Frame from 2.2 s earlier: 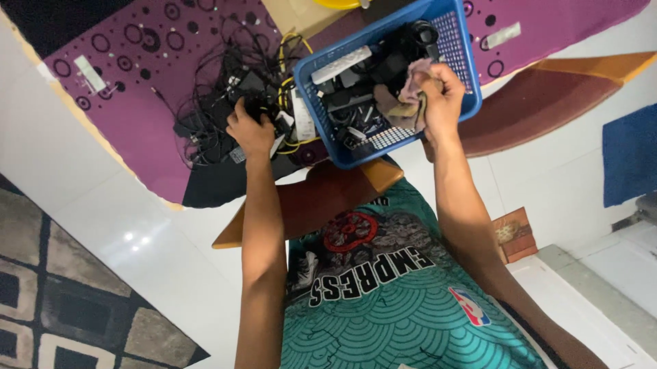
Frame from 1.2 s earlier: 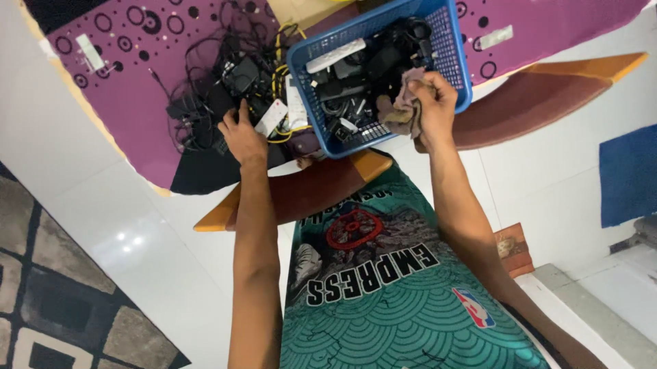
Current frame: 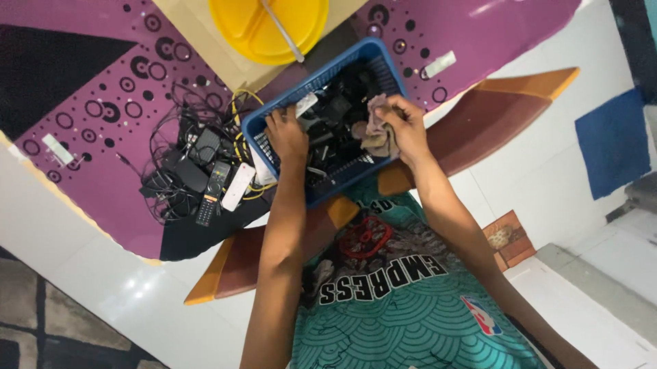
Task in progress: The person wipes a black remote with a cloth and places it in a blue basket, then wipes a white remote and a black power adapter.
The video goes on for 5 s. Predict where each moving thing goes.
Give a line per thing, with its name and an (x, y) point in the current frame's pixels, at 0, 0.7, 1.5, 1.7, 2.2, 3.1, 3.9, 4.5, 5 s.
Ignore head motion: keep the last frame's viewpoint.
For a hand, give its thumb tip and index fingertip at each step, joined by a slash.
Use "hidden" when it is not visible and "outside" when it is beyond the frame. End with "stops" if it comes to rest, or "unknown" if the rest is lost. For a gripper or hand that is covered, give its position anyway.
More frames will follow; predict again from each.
pinkish-beige cleaning cloth: (377, 128) (318, 142) (216, 203) (214, 201) (210, 211) (206, 214) (238, 194) (208, 192) (213, 195)
white remote with red button: (303, 106) (270, 134) (193, 183) (185, 179) (173, 181) (169, 188) (162, 192) (148, 211) (193, 198)
left hand: (299, 127)/(293, 104) (270, 136)/(258, 115) (196, 184)/(187, 157) (196, 186)/(182, 157) (176, 186)/(166, 158) (172, 193)/(165, 164) (156, 195)/(149, 170) (165, 190)/(161, 184) (218, 192)/(218, 192)
right hand: (378, 110)/(379, 112) (321, 111)/(314, 108) (203, 204)/(196, 198) (206, 205)/(194, 202) (203, 216)/(191, 212) (203, 214)/(183, 220) (233, 198)/(224, 191) (245, 214)/(236, 193) (223, 201)/(203, 178)

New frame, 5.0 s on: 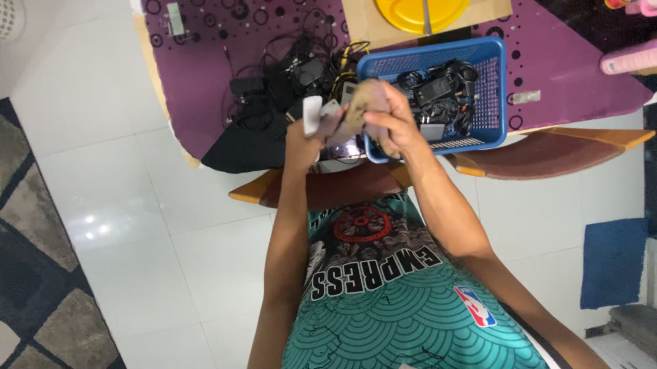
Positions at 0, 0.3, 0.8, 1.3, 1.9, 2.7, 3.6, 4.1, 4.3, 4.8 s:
pinkish-beige cleaning cloth: (359, 111) (351, 118) (337, 130) (338, 134) (355, 123) (356, 126) (342, 110) (345, 109) (345, 108) (344, 128)
white remote with red button: (312, 115) (296, 116) (319, 115) (324, 114) (318, 110) (306, 106) (325, 108) (328, 112) (325, 111) (323, 104)
left hand: (328, 123)/(325, 124) (297, 107)/(304, 98) (311, 103)/(311, 77) (315, 101)/(315, 75) (306, 97)/(298, 72) (284, 97)/(282, 75) (307, 97)/(313, 77) (315, 99)/(319, 79) (312, 98)/(316, 79) (309, 95)/(312, 78)
right hand: (368, 119)/(358, 92) (350, 127)/(346, 102) (328, 140)/(328, 129) (328, 141)/(324, 125) (343, 131)/(338, 108) (356, 128)/(348, 117) (340, 118)/(336, 104) (335, 111)/(334, 101) (335, 109)/(339, 96) (338, 128)/(333, 117)

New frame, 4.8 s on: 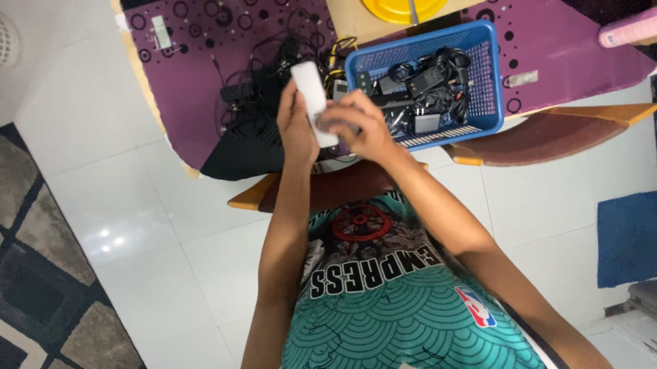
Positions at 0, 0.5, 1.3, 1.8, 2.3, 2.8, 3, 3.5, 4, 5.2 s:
pinkish-beige cleaning cloth: (335, 125) (335, 121) (346, 95) (341, 99) (336, 106) (345, 95) (338, 102) (343, 95) (346, 107) (357, 107)
white remote with red button: (314, 103) (323, 107) (328, 122) (327, 120) (322, 123) (325, 115) (323, 121) (328, 120) (329, 124) (337, 116)
left hand: (299, 94)/(301, 76) (311, 98)/(316, 77) (328, 110)/(329, 98) (329, 115)/(328, 103) (329, 117)/(327, 108) (325, 117)/(322, 107) (325, 115)/(320, 106) (327, 117)/(325, 107) (328, 108)/(313, 99) (348, 117)/(339, 97)
right hand: (329, 126)/(322, 116) (329, 121)/(324, 108) (341, 96)/(336, 80) (334, 100)/(332, 85) (327, 114)/(326, 98) (339, 98)/(337, 83) (331, 109)/(331, 94) (332, 99)/(336, 83) (330, 103)/(338, 85) (342, 105)/(354, 85)

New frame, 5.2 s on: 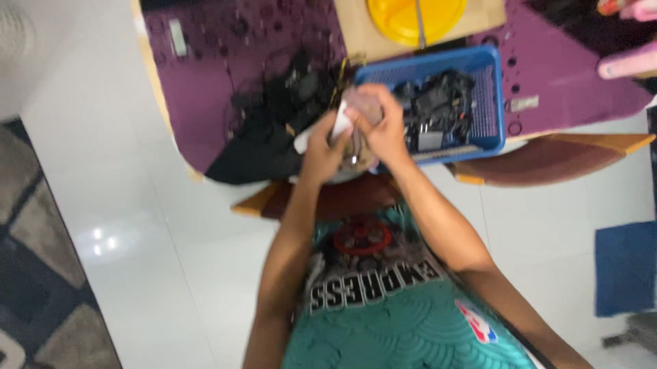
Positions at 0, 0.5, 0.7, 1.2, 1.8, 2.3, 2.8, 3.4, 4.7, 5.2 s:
pinkish-beige cleaning cloth: (361, 113) (346, 106) (350, 104) (351, 100) (344, 115) (334, 116) (329, 134) (333, 127) (335, 107) (339, 109)
white remote with red button: (342, 121) (333, 129) (337, 125) (336, 123) (333, 145) (326, 136) (314, 121) (319, 127) (333, 139) (330, 135)
left hand: (352, 122)/(344, 103) (341, 123)/(336, 106) (343, 125)/(339, 110) (343, 127)/(339, 117) (332, 121)/(331, 101) (318, 121)/(321, 105) (303, 110)/(301, 86) (300, 115)/(300, 88) (319, 125)/(330, 111) (325, 127)/(326, 114)
right hand: (347, 110)/(359, 92) (336, 112)/(340, 100) (343, 102)/(346, 94) (341, 95)/(339, 86) (332, 119)/(337, 102) (322, 116)/(328, 105) (318, 139)/(324, 127) (329, 136)/(325, 120) (339, 109)/(329, 100) (336, 107)/(329, 97)

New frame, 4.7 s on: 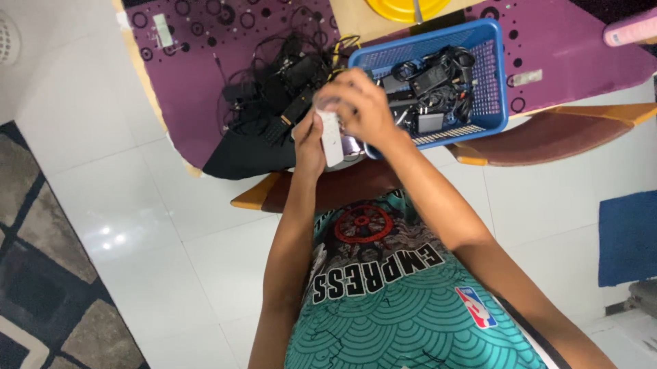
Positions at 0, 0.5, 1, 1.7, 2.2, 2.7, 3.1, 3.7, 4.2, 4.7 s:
pinkish-beige cleaning cloth: (331, 100) (335, 102) (341, 109) (347, 112) (347, 120) (360, 104) (350, 111) (360, 111) (364, 110) (364, 116)
left hand: (315, 119)/(327, 104) (322, 121)/(323, 107) (329, 127)/(325, 113) (331, 132)/(328, 116) (333, 127)/(331, 114) (331, 129)/(333, 117) (334, 132)/(332, 121) (339, 134)/(336, 118) (349, 141)/(337, 116) (351, 139)/(335, 113)
right hand: (335, 102)/(324, 94) (332, 100)/(324, 90) (329, 117)/(331, 102) (333, 114)/(338, 98) (338, 122)/(339, 108) (348, 105)/(349, 93) (336, 116)/(338, 101) (346, 114)/(346, 101) (351, 115)/(353, 101) (350, 124)/(351, 109)

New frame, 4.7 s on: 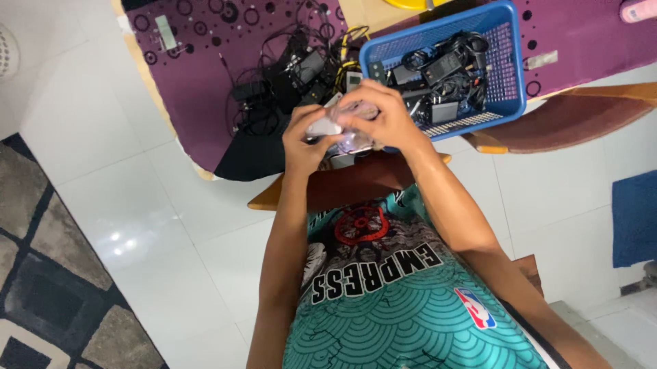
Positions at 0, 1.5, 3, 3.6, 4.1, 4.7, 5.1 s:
pinkish-beige cleaning cloth: (354, 113) (328, 126) (300, 147) (301, 135) (297, 132) (297, 143) (289, 129)
white remote with red button: (323, 127) (308, 105) (271, 126) (274, 137) (275, 136) (268, 137) (282, 137)
left hand: (344, 136)/(326, 110) (290, 95)/(301, 80) (254, 129)/(261, 112) (249, 139)/(255, 120) (250, 138)/(254, 119) (247, 142)/(251, 120) (261, 138)/(261, 116)
right hand: (340, 121)/(341, 106) (326, 135)/(318, 122) (299, 158)/(286, 150) (300, 145)/(283, 134) (298, 142)/(281, 132) (299, 156)/(284, 147) (292, 129)/(275, 127)

